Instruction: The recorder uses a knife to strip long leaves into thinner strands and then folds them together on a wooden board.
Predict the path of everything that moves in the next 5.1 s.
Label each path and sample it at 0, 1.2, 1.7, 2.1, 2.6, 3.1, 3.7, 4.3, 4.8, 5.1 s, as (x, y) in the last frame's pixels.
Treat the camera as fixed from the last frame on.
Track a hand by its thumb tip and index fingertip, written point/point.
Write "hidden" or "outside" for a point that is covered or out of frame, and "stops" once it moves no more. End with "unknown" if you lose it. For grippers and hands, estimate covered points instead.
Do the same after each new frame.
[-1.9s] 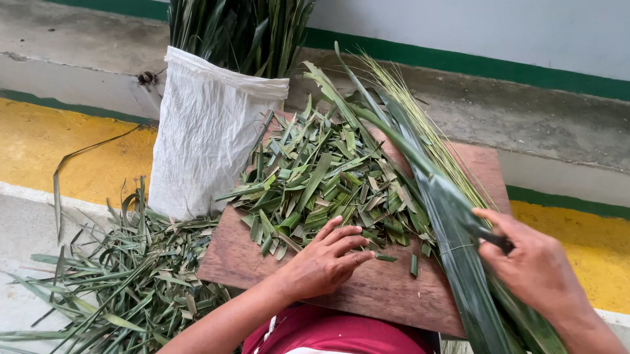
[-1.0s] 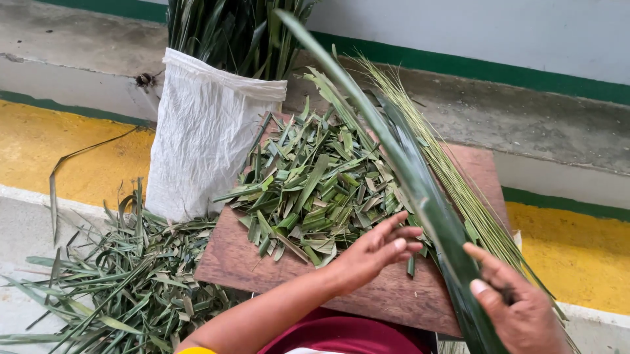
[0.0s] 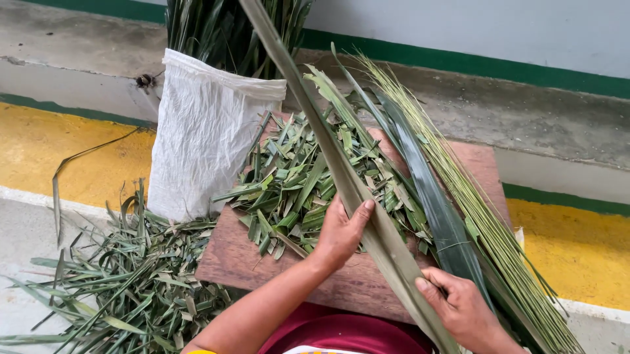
long green palm leaf: (362, 211) (351, 196) (363, 198) (343, 216) (333, 174) (330, 174) (322, 195) (297, 142) (324, 161) (324, 169)
small dark knife: (436, 287) (353, 206) (388, 196) (384, 197) (263, 327) (335, 252) (391, 193) (319, 228) (309, 212) (320, 212)
pile of short leaf cuttings: (310, 182) (310, 182) (310, 182) (310, 182) (310, 182) (310, 182) (310, 182) (341, 185) (355, 196) (359, 193)
left hand: (372, 202)/(372, 197) (266, 319)/(272, 298) (312, 258)/(313, 250) (368, 203)/(364, 201) (366, 112)/(365, 117) (364, 122)/(364, 130) (347, 159)/(352, 155) (333, 71)/(343, 78) (362, 105)/(369, 109) (353, 130)/(363, 135)
right hand: (420, 284)/(421, 281) (336, 199)/(332, 197) (368, 188)/(362, 194) (369, 189)/(365, 194) outside/(240, 323) outside/(250, 353) (393, 184)/(381, 181) (311, 235)/(296, 219) (300, 214)/(292, 214) (310, 218)/(302, 219)

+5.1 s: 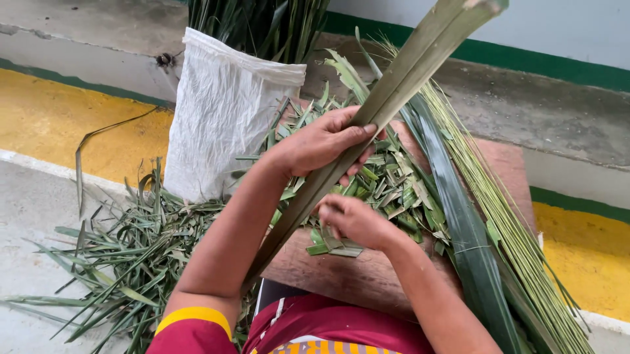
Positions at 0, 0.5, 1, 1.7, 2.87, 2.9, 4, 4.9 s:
long green palm leaf: (340, 165) (310, 149) (358, 183) (345, 228) (346, 224) (346, 224) (335, 234) (322, 229)
small dark knife: (332, 208) (303, 212) (354, 199) (438, 177) (407, 191) (408, 191) (408, 180) hidden
pile of short leaf cuttings: (374, 192) (359, 183) (373, 195) (323, 159) stops
left hand: (373, 127)/(381, 133) (347, 104)/(361, 117) (380, 159)/(390, 156) (358, 215)/(371, 207) (386, 169)/(392, 168) (386, 170)/(392, 169) (393, 171)/(390, 180) (368, 157)/(373, 171)
right hand: (322, 214)/(313, 214) (295, 223)/(279, 220) (283, 209)/(277, 202) (419, 160)/(414, 156) (405, 179)/(394, 171) (405, 180)/(392, 171) (407, 180)/(394, 174) (467, 162)/(462, 162)

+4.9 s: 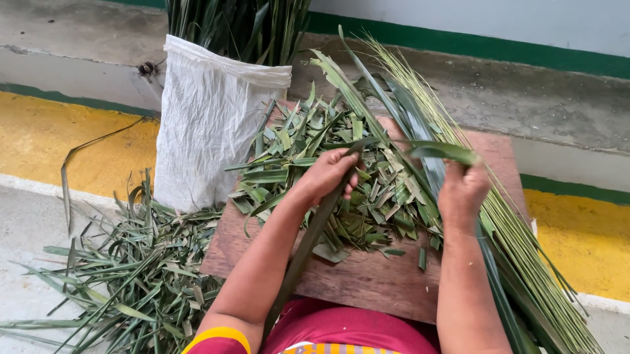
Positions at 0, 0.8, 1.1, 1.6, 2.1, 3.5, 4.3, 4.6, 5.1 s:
long green palm leaf: (315, 231) (319, 245) (319, 255) (315, 265) (316, 272) (330, 249) (315, 232) (325, 233) (332, 242)
small dark knife: hidden (374, 174) (376, 169) (376, 172) (390, 163) (457, 170) (412, 160) (396, 156) (411, 157)
left hand: (356, 155)/(362, 169) (364, 167)/(371, 160) (368, 173)/(370, 162) (369, 176)/(370, 159) (381, 180)/(383, 162) (392, 194)/(403, 193) (354, 154)/(366, 160) (369, 163)/(379, 173) (386, 177)/(392, 190)
right hand: (455, 154)/(450, 154) (382, 185)/(388, 151) (379, 181)/(389, 153) (380, 178)/(378, 162) (393, 168)/(393, 167) (431, 172)/(430, 173) (459, 166)/(465, 153) (402, 172)/(401, 148) (409, 170)/(407, 149)

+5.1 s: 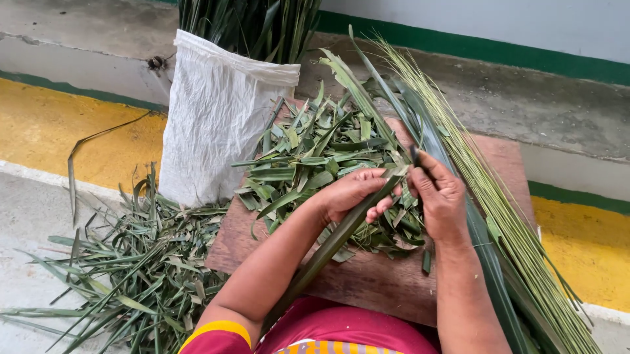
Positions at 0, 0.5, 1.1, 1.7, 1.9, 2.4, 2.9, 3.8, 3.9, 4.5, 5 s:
long green palm leaf: (335, 243) (336, 242) (335, 242) (316, 268) (318, 271) (319, 269) (328, 248) stops
small dark knife: (415, 160) (406, 166) (477, 171) (392, 165) (400, 169) (470, 175) (410, 182) (408, 206) (402, 190) (409, 173) (443, 179)
left hand: (390, 179)/(396, 192) (391, 180)/(398, 192) (389, 180)/(391, 192) (377, 181)/(372, 175) (380, 185)/(381, 173) (382, 185)/(374, 182) (385, 174)/(378, 176) (387, 171)/(392, 172) (387, 171)/(388, 180) (391, 177)/(393, 188) (397, 191)/(399, 203)
right hand: (414, 173)/(412, 152) (407, 181)/(402, 161) (480, 161)/(486, 146) (392, 176)/(393, 156) (398, 176)/(395, 162) (471, 162)/(473, 157) (388, 177)/(387, 179) (402, 178)/(392, 176) (402, 181)/(389, 176) (407, 178)/(407, 158) (429, 170)/(425, 181)

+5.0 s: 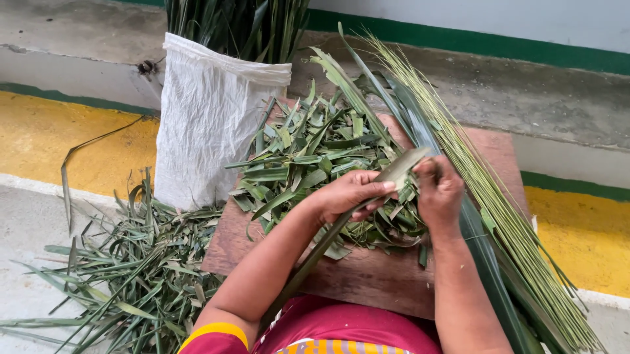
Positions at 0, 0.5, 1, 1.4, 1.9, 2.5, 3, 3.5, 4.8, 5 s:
long green palm leaf: (325, 242) (334, 241) (344, 249) (333, 234) (334, 235) (333, 238) stops
small dark knife: (436, 173) (421, 173) (432, 177) (405, 180) (403, 196) (413, 176) (431, 151) (394, 163) (401, 189) (398, 192)
left hand: (391, 186)/(393, 198) (389, 180)/(393, 185) (389, 183)/(405, 202) (379, 169)/(381, 164) (381, 169)/(384, 165) (386, 176)/(386, 176) (382, 174)/(382, 176) (383, 174)/(388, 179) (378, 171)/(380, 168) (377, 170)/(379, 167)
right hand: (422, 165)/(419, 175) (395, 172)/(390, 169) (413, 180)/(406, 170) (415, 162)/(391, 143) (397, 174)/(384, 161) (398, 170)/(401, 144) (428, 155)/(428, 140) (398, 171)/(393, 156) (400, 170)/(390, 159) (391, 174)/(380, 161)

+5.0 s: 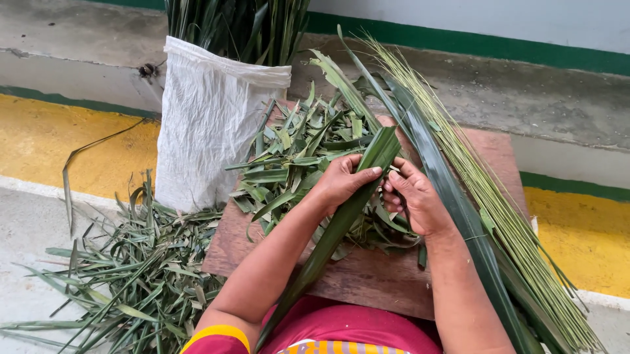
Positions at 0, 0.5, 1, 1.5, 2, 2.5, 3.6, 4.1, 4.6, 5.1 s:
small dark knife: (400, 193) (398, 169) (420, 167) (416, 175) (408, 181) (404, 200) (427, 168) (391, 168) (408, 160) (385, 171)
left hand: (378, 170)/(381, 167) (380, 171)/(381, 175) (386, 185)/(387, 187) (383, 178)/(387, 200) (376, 174)/(378, 161) (382, 172)/(380, 181) (391, 189)/(391, 204) (381, 177)/(382, 192) (389, 189)/(388, 204) (384, 181)/(385, 189)
right hand: (393, 174)/(382, 162) (397, 177)/(393, 157) (408, 166)/(424, 136) (398, 178)/(394, 175) (411, 165)/(406, 156) (395, 177)/(383, 168) (418, 160)/(426, 137) (397, 179)/(390, 160) (413, 170)/(409, 156) (389, 182)/(386, 159)

